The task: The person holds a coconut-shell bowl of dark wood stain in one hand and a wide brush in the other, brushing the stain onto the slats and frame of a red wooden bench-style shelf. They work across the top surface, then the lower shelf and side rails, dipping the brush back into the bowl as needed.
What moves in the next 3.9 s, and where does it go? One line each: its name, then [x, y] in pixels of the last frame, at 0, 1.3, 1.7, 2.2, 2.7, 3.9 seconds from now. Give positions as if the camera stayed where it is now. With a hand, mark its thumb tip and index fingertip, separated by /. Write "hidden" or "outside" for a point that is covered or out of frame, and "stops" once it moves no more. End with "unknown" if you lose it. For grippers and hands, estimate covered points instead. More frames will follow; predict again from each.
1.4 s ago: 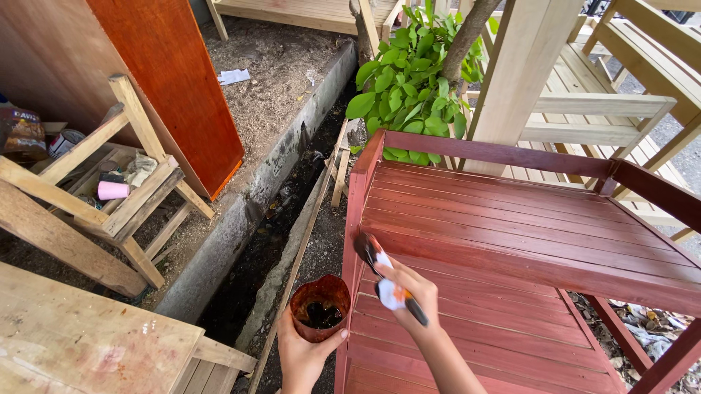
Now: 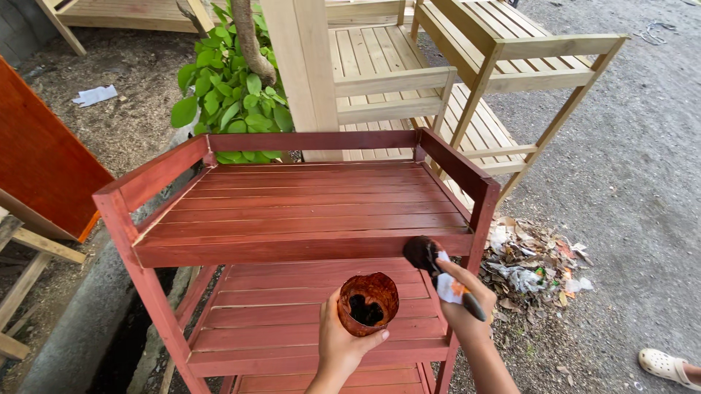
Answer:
brown stain bowl: [367, 304] [310, 301] [243, 309] [227, 294] [240, 288] [245, 281]
wide paintbrush wrapped in white cloth: [442, 277] [378, 268] [269, 251] [281, 238] [263, 281] [297, 181]
left hand: [386, 330]/[345, 285] [330, 322]/[288, 286] [269, 324]/[220, 301] [251, 307]/[193, 286] [265, 300]/[204, 267] [263, 298]/[209, 270]
right hand: [442, 279]/[442, 260] [374, 274]/[373, 249] [272, 268]/[258, 240] [267, 252]/[263, 224] [268, 287]/[236, 278] [289, 192]/[278, 175]

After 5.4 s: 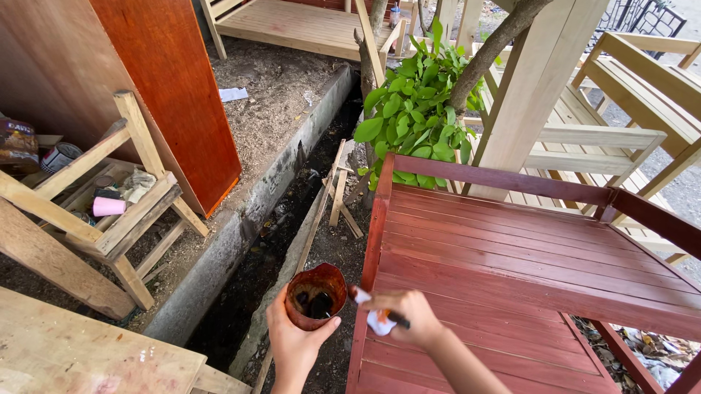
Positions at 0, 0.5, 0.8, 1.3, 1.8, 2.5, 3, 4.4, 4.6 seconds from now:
brown stain bowl: [315, 298] [309, 299] [310, 310] [310, 321] [303, 381] outside [317, 386] [368, 315] [371, 317]
wide paintbrush wrapped in white cloth: [378, 312] [390, 228] [379, 308] [387, 293] [349, 387] [362, 306] [357, 367] [410, 319] [407, 323]
left hand: [337, 319]/[286, 286] [333, 320]/[281, 288] [333, 330]/[281, 295] [334, 344]/[281, 307] outside/[276, 376] outside outside/[285, 372] [396, 338]/[343, 277] [395, 341]/[344, 279]
right hand: [387, 321]/[363, 311] [399, 235]/[375, 225] [384, 319]/[368, 308] [392, 301]/[376, 288] outside/[341, 387] [373, 314]/[353, 301] [368, 376]/[355, 368] [422, 328]/[386, 303] [415, 330]/[381, 309]

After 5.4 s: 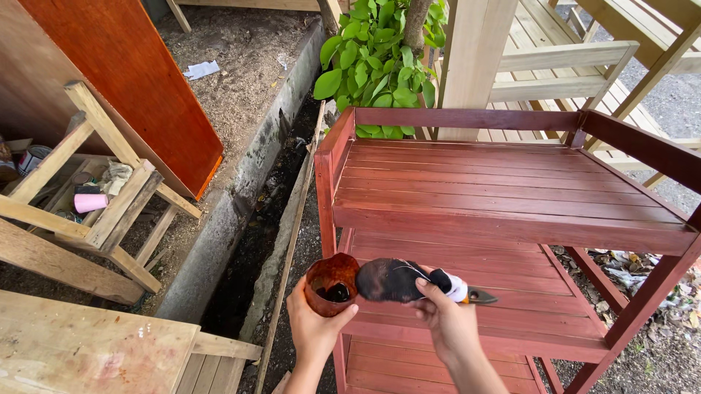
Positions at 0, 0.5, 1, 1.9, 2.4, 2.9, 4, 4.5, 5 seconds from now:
brown stain bowl: [332, 286] [293, 321] [285, 330] [297, 348] [297, 353] [294, 356] [298, 339] [300, 332] [308, 328]
wide paintbrush wrapped in white cloth: [425, 285] [374, 270] [374, 274] [381, 320] [378, 327] [375, 326] [400, 270] [399, 282] [395, 321]
left hand: [354, 305]/[306, 274] [321, 338]/[278, 311] [315, 346]/[271, 319] [328, 364]/[280, 338] [329, 368]/[281, 346] [327, 373]/[279, 352] [331, 354]/[284, 333] [334, 344]/[281, 326] [339, 342]/[291, 322]
right hand: [420, 281]/[421, 267] [372, 259]/[377, 260] [373, 264]/[375, 266] [374, 310]/[384, 311] [367, 323]/[374, 314] [364, 318]/[372, 311] [395, 265]/[402, 261] [396, 274]/[397, 272] [384, 319]/[390, 308]

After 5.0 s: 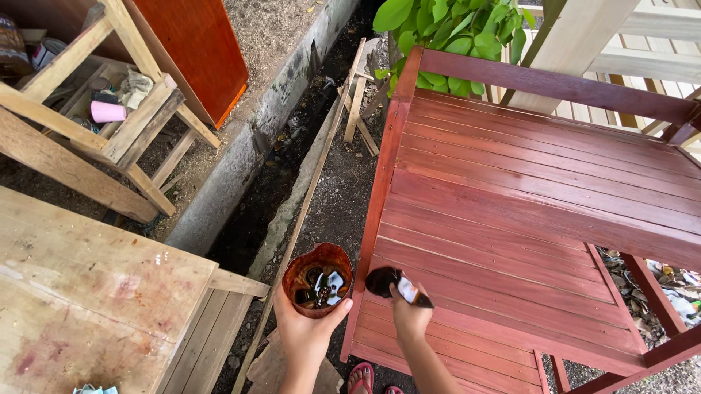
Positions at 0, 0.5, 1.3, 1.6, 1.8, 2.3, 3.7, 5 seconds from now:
brown stain bowl: [318, 281] [325, 266] [331, 268] [339, 236] [352, 213] [367, 186] [378, 186] [354, 209]
wide paintbrush wrapped in white cloth: [400, 287] [429, 189] [389, 263] [443, 129] [463, 68] [454, 43] [476, 46] [448, 104]
left hand: [347, 300]/[301, 272] [353, 284]/[301, 256] [360, 286]/[305, 258] [365, 258]/[309, 228] [377, 238]/[319, 203] [392, 215]/[333, 177] [402, 216]/[343, 179] [377, 234]/[320, 205]
right hand: [390, 283]/[398, 273] [423, 198]/[415, 179] [393, 270]/[380, 262] [451, 143]/[427, 121] [462, 77]/[447, 58] [448, 52]/[475, 48] [474, 79]/[455, 63] [451, 120]/[442, 101]

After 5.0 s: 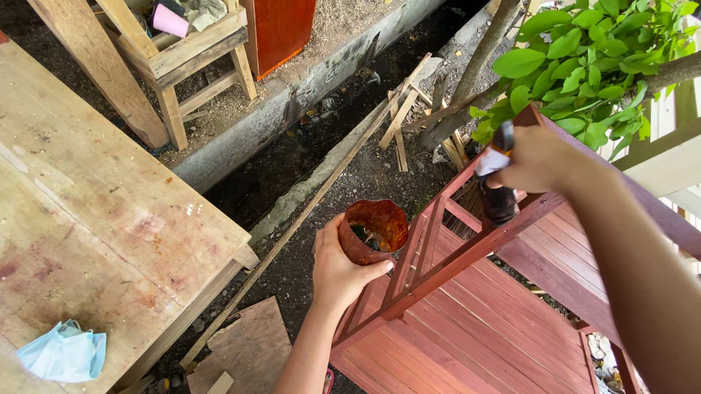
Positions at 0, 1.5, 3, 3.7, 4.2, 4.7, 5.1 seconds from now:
brown stain bowl: [373, 232] [368, 259] [362, 278] [399, 247] [430, 265] [467, 346] outside
wide paintbrush wrapped in white cloth: [497, 171] [433, 230] hidden [492, 131] [572, 141] outside outside
left hand: [388, 265]/[342, 214] [384, 291]/[336, 239] [378, 311]/[330, 260] [410, 281]/[369, 223] [436, 303]/[413, 234] [469, 391]/[470, 313] outside/[512, 365]
right hand: [495, 186]/[492, 164] [435, 236]/[441, 224] [368, 285]/[377, 268] [485, 128]/[495, 121] [560, 139]/[580, 128] outside outside

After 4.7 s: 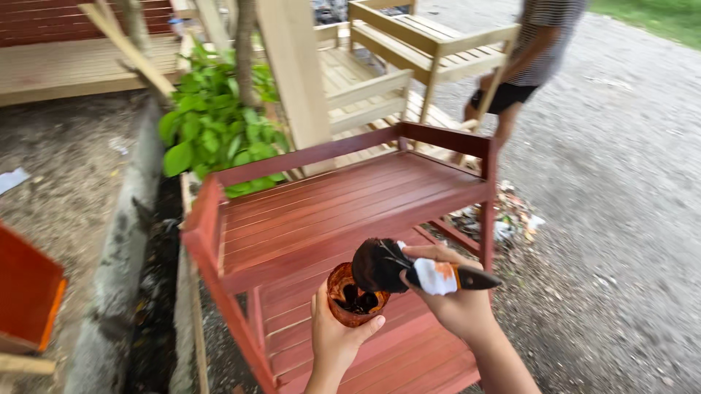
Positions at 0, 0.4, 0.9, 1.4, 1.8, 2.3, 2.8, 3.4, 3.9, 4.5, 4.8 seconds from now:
brown stain bowl: [355, 295] [409, 290] [459, 265] [449, 300] [449, 302] [461, 296] [454, 298] [434, 321] [433, 335] stops
wide paintbrush wrapped in white cloth: [424, 273] [482, 298] [543, 269] [505, 305] [493, 307] [499, 299] [520, 308] [482, 292] [475, 293] [476, 287] [476, 286]
left hand: [383, 316]/[336, 277] [437, 317]/[387, 270] [488, 292]/[434, 247] [471, 322]/[421, 278] [470, 324]/[423, 274] [479, 319]/[433, 266] [471, 326]/[427, 273] [451, 346]/[405, 301] [452, 361]/[404, 310] stops
right hand: [404, 278]/[408, 252] [463, 300]/[462, 276] [524, 272]/[520, 251] [500, 315]/[487, 293] [486, 317]/[472, 295] [493, 312]/[482, 288] [520, 319]/[499, 294] [487, 305]/[469, 294] [480, 301]/[466, 295] [478, 293]/[467, 287] [480, 294]/[472, 286]

